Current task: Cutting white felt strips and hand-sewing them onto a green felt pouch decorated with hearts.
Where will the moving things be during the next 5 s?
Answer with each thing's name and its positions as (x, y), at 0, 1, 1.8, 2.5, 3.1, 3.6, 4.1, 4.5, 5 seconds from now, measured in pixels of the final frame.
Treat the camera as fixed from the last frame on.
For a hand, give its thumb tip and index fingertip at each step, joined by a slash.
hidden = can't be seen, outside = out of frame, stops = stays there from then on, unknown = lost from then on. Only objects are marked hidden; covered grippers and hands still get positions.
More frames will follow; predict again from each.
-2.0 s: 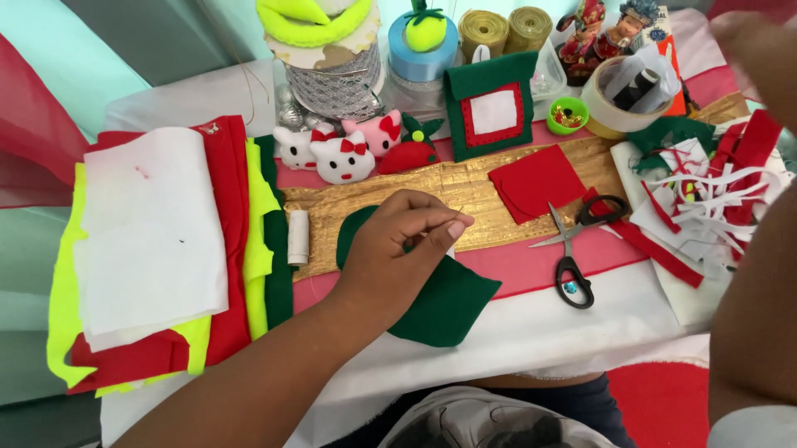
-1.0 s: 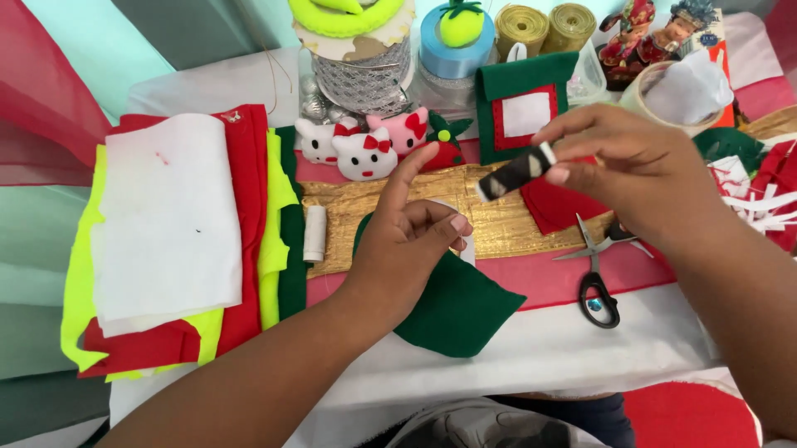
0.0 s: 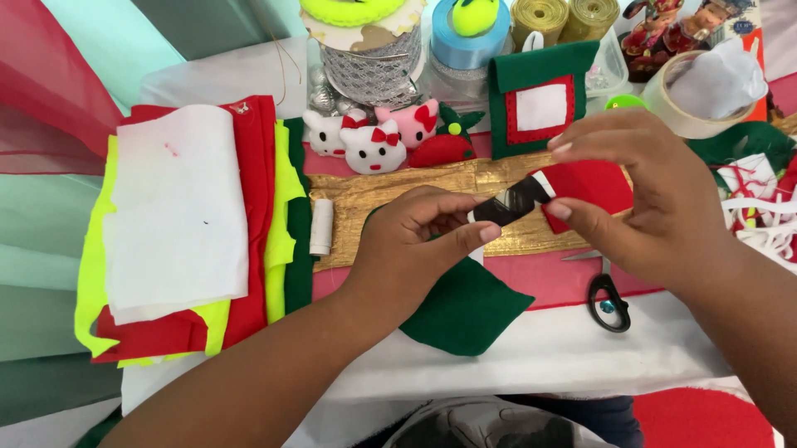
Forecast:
black thread spool: (512, 202) (511, 237) (505, 237) (505, 193) (503, 200) (499, 197) (514, 209) stops
sewing needle: hidden hidden hidden hidden hidden hidden (472, 208) (499, 228) (503, 240)
left hand: (493, 229)/(485, 208) (513, 258)/(504, 229) (507, 254)/(498, 232) (475, 208)/(475, 186) (476, 213)/(473, 190) (474, 211)/(472, 190) (482, 220)/(477, 186) (500, 241)/(508, 225) (505, 252)/(511, 238)
right hand: (550, 210)/(555, 157) (529, 227)/(517, 226) (515, 226)/(511, 229) (592, 156)/(582, 164) (718, 55)/(711, 66) outside outside/(781, 78) (543, 212)/(536, 220) (526, 241)/(519, 227)

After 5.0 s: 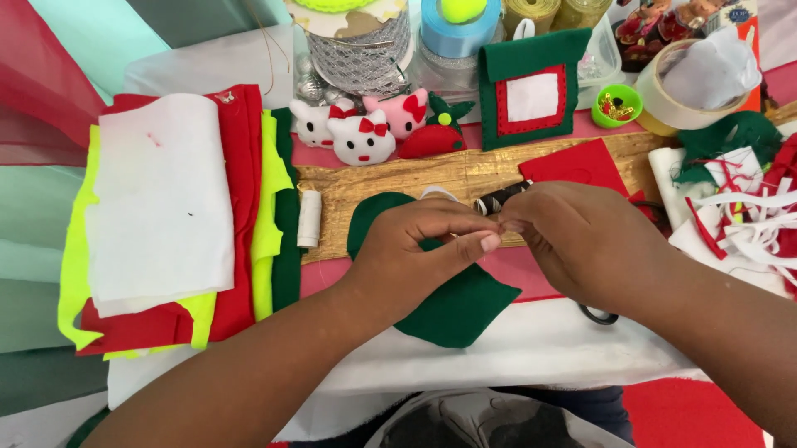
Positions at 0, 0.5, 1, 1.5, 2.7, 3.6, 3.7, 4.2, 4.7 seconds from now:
left hand: (495, 243)/(501, 229) (489, 236)/(495, 242) (484, 236)/(491, 241) (488, 238)/(490, 249) (497, 250)/(491, 234) (498, 250)/(492, 240) (498, 250)/(494, 239) (498, 250)/(497, 239) (500, 246)/(502, 245)
right hand: (517, 232)/(510, 218) (515, 233)/(507, 216) (515, 230)/(499, 221) (521, 223)/(523, 234) (511, 227)/(506, 223) (511, 229)/(504, 222) (509, 229)/(502, 222) (506, 228)/(499, 222) (503, 232)/(496, 226)

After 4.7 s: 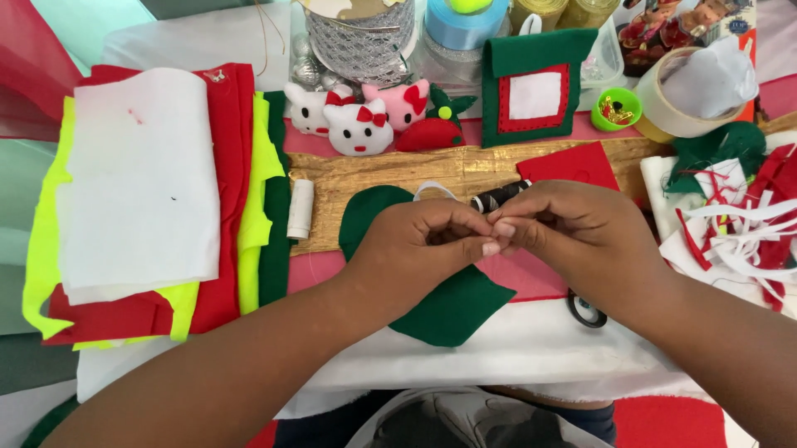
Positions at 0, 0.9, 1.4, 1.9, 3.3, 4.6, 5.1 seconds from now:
black thread spool: (501, 197) (501, 197) (498, 189) (468, 189) (463, 191) (488, 186) (568, 218)
sewing needle: (494, 234) (495, 229) (460, 181) (442, 173) (474, 208) (482, 217) (429, 161)
left hand: (498, 243)/(499, 242) (495, 244)/(492, 242) (450, 183)/(463, 185) (432, 173)/(442, 181) (469, 214)/(469, 225) (468, 222)/(468, 232) (424, 164)/(431, 169)
right hand: (501, 229)/(493, 223) (626, 106)/(623, 125) (717, 66)/(719, 60) (709, 52)/(709, 54) (714, 40)/(707, 52) (494, 222)/(486, 217) (555, 156)/(538, 168)

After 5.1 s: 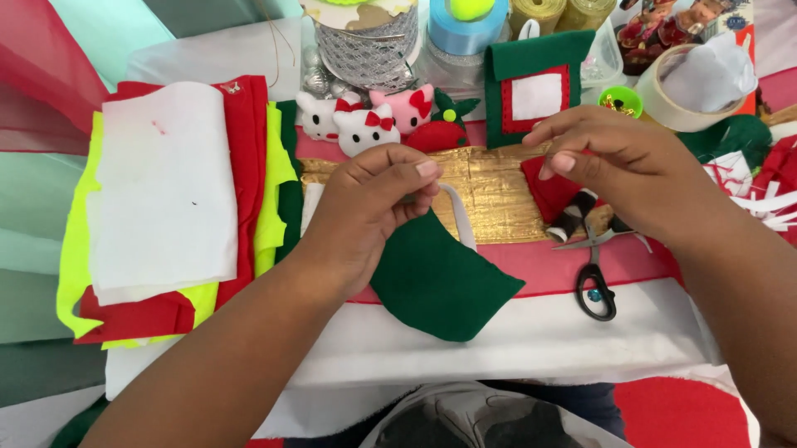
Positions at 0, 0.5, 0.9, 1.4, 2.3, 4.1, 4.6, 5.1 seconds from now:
black thread spool: (570, 215) (614, 244) (609, 241) (598, 224) (536, 238) (503, 267) (528, 283) (528, 283)
sewing needle: (435, 163) (323, 93) (256, 57) (151, 32) hidden hidden (460, 196) (505, 216)
left hand: (430, 167)/(436, 171) (313, 97)/(326, 107) (250, 66)/(255, 73) (147, 40)/(157, 47) (10, 62)/outside unknown
right hand: (555, 156)/(539, 168) (565, 150)/(550, 176) (569, 139)/(552, 162) (582, 133)/(572, 159) (618, 118)/(611, 146) (652, 87)/(648, 96) (534, 202)/(528, 179) (511, 222)/(506, 217)

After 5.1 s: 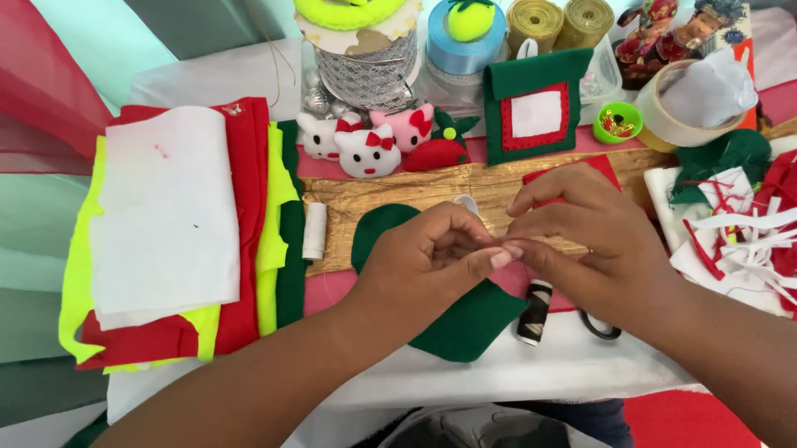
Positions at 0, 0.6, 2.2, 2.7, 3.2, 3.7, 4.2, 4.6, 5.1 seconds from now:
sewing needle: (508, 241) (528, 216) (392, 137) (356, 150) (439, 164) (517, 177) (591, 189) (674, 132) (730, 77)
left hand: (503, 256)/(489, 254) (507, 264)/(510, 271) (381, 143)/(383, 146) (335, 163)/(350, 167) (395, 171)/(403, 177) (484, 237)/(491, 248) (484, 240)/(491, 252) (476, 231)/(482, 240) (477, 227)/(481, 237)

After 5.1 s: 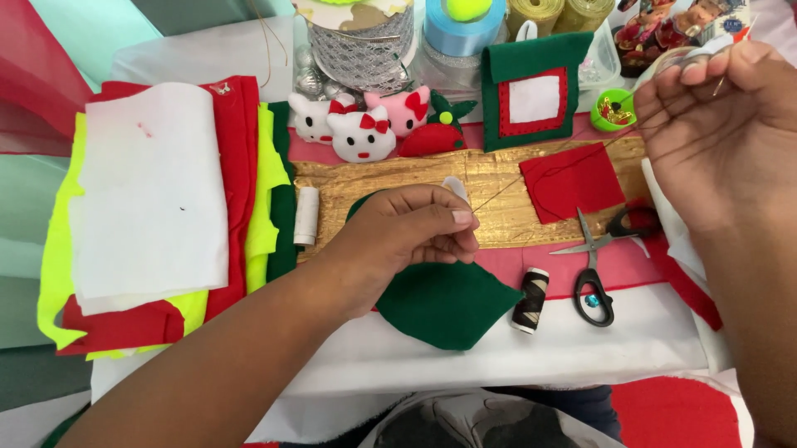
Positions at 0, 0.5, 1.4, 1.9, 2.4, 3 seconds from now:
sewing needle: (732, 60) outside (575, 161) (562, 168) (571, 160) (571, 160)
left hand: (470, 215)/(474, 225) (468, 215)/(474, 224) (420, 164)/(431, 171) (426, 167)/(438, 175) (428, 172)/(437, 180) (431, 177)/(441, 183)
right hand: (729, 55)/(720, 73) (780, 27)/(768, 40) (590, 164)/(574, 167) (580, 173)/(573, 177) (659, 195)/(658, 168) (614, 281)/(594, 231)

